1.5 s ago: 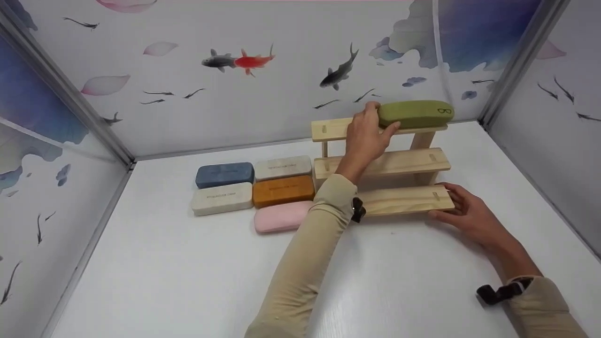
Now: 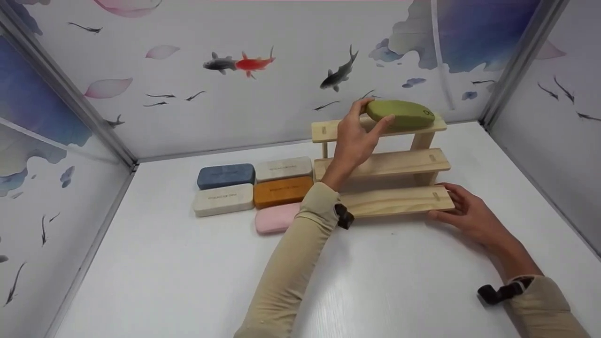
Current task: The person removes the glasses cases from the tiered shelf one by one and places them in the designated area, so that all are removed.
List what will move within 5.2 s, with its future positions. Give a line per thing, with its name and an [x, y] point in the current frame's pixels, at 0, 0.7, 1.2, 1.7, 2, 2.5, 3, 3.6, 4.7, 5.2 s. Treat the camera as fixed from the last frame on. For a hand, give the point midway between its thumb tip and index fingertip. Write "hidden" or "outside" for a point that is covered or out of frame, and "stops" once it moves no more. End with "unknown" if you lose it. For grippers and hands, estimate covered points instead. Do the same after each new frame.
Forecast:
green glasses case: [401, 115] [395, 115] [380, 125] [359, 139] [341, 149] [313, 152] [290, 161] [279, 167] [248, 189] [241, 197]
left hand: [387, 110] [373, 114] [357, 125] [336, 139] [320, 150] [293, 158] [271, 167] [259, 175] [229, 193] [223, 200]

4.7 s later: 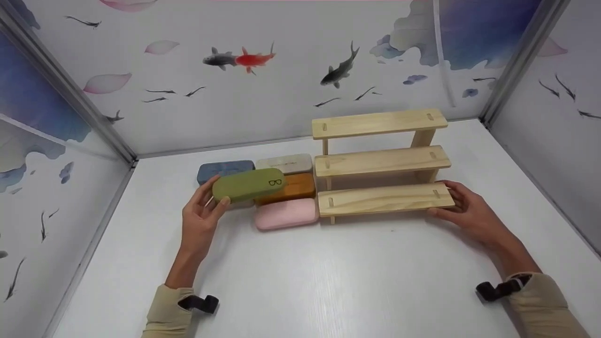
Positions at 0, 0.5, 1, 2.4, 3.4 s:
green glasses case: [248, 185] [241, 193] [231, 202] [220, 216] [222, 221]
left hand: [229, 190] [223, 197] [214, 204] [204, 215] [207, 225]

